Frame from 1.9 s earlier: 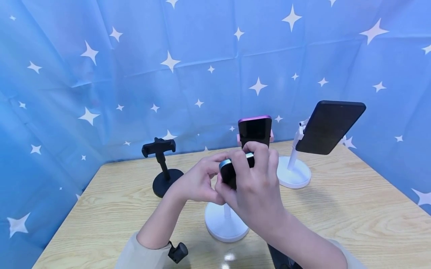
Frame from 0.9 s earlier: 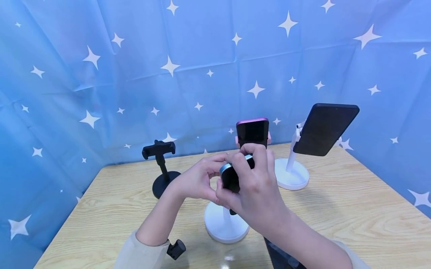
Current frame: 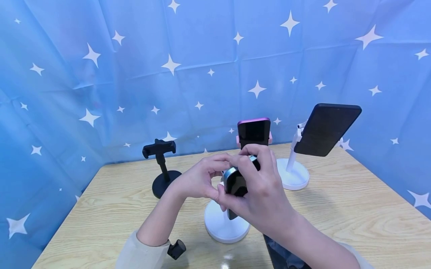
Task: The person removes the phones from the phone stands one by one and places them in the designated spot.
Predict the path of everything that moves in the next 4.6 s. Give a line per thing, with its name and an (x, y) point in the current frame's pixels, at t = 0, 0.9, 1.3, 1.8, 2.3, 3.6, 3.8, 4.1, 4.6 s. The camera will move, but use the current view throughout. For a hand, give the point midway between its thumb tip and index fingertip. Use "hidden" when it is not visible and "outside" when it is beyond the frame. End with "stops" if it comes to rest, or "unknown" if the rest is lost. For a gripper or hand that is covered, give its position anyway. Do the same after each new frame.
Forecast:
phone with light blue edge: (240, 184) (244, 191) (245, 195) (265, 202) (307, 224) (315, 234) (314, 234) (312, 233) (310, 232)
white phone stand: (226, 211) (226, 210) (226, 211) (228, 209) (224, 202) (204, 166) stops
left hand: (241, 192) (245, 183) (246, 182) (247, 178) (240, 173) (216, 138) (214, 138) stops
right hand: (231, 174) (234, 177) (238, 184) (261, 189) (291, 196) (295, 212) (295, 212) (293, 212) (290, 211)

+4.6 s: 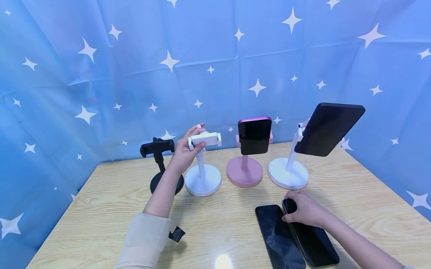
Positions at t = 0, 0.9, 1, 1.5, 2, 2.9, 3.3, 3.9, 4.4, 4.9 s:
left hand: (211, 136) (211, 136) (211, 137) (210, 136) (208, 136) (203, 151) (219, 165) (239, 153) (243, 139) (245, 138)
right hand: (289, 211) (290, 211) (290, 210) (291, 211) (292, 211) (290, 210) (280, 203) (272, 161) (279, 140) (273, 136)

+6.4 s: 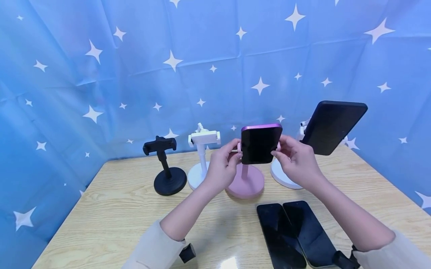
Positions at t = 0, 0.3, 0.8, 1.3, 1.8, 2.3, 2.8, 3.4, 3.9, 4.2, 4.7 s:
phone with pink edge: (260, 144) (259, 151) (253, 167) (252, 181) (250, 184) (249, 185) (245, 186) (238, 182) stops
pink phone stand: (245, 171) (242, 181) (234, 195) (234, 203) (232, 205) (232, 204) (231, 205) (228, 212) stops
left hand: (249, 148) (246, 156) (239, 172) (237, 188) (234, 191) (242, 190) (251, 186) (245, 187) (244, 188) (245, 191) (246, 193)
right hand: (280, 151) (278, 158) (271, 171) (269, 185) (266, 187) (266, 185) (240, 184) (229, 171) stops

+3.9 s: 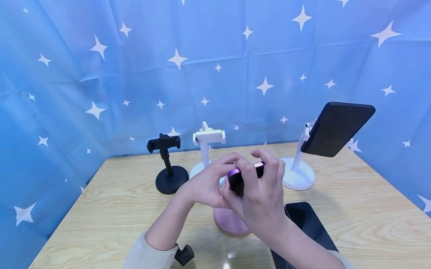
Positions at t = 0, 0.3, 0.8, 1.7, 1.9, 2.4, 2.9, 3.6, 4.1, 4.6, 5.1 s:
phone with pink edge: (245, 181) (245, 180) (244, 180) (247, 184) (248, 185) (250, 188) (254, 193) (260, 200) (283, 201) (309, 208) (332, 220)
pink phone stand: (232, 211) (232, 212) (231, 211) (231, 209) (232, 209) (231, 206) (232, 204) (235, 203) (237, 203) (237, 201) (240, 188)
left hand: (250, 188) (251, 191) (252, 192) (250, 192) (252, 193) (253, 194) (253, 196) (256, 189) (256, 183) (255, 180) (260, 162)
right hand: (240, 171) (239, 172) (238, 172) (237, 181) (233, 182) (238, 182) (243, 186) (252, 193) (278, 187) (299, 185) (312, 195)

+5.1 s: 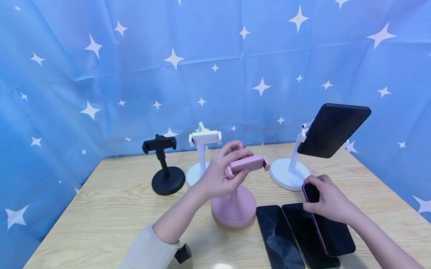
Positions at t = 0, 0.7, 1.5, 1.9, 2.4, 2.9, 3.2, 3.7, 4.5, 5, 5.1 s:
phone with pink edge: (329, 221) (334, 223) (337, 225) (337, 227) stops
pink phone stand: (236, 190) (243, 167) (243, 162) stops
left hand: (256, 163) (264, 141) stops
right hand: (309, 196) (313, 199) stops

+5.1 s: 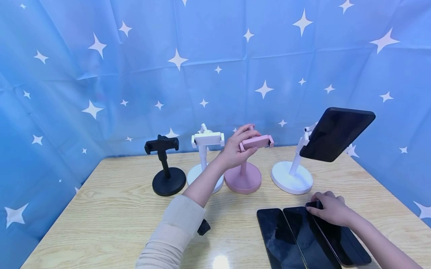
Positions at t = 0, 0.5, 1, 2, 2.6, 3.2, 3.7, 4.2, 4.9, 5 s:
white phone stand: (296, 163) (296, 163) (296, 163) (296, 163) (299, 164) (300, 165) (301, 165) (302, 165) (296, 175) (295, 177)
left hand: (264, 142) (264, 142) (259, 142) (302, 158) (310, 142) (313, 140) (312, 142) (311, 144) (304, 146) (303, 147)
right hand: (315, 205) (315, 206) (316, 206) (329, 172) (343, 148) (348, 150) (346, 149) (347, 149) (347, 155) (347, 156)

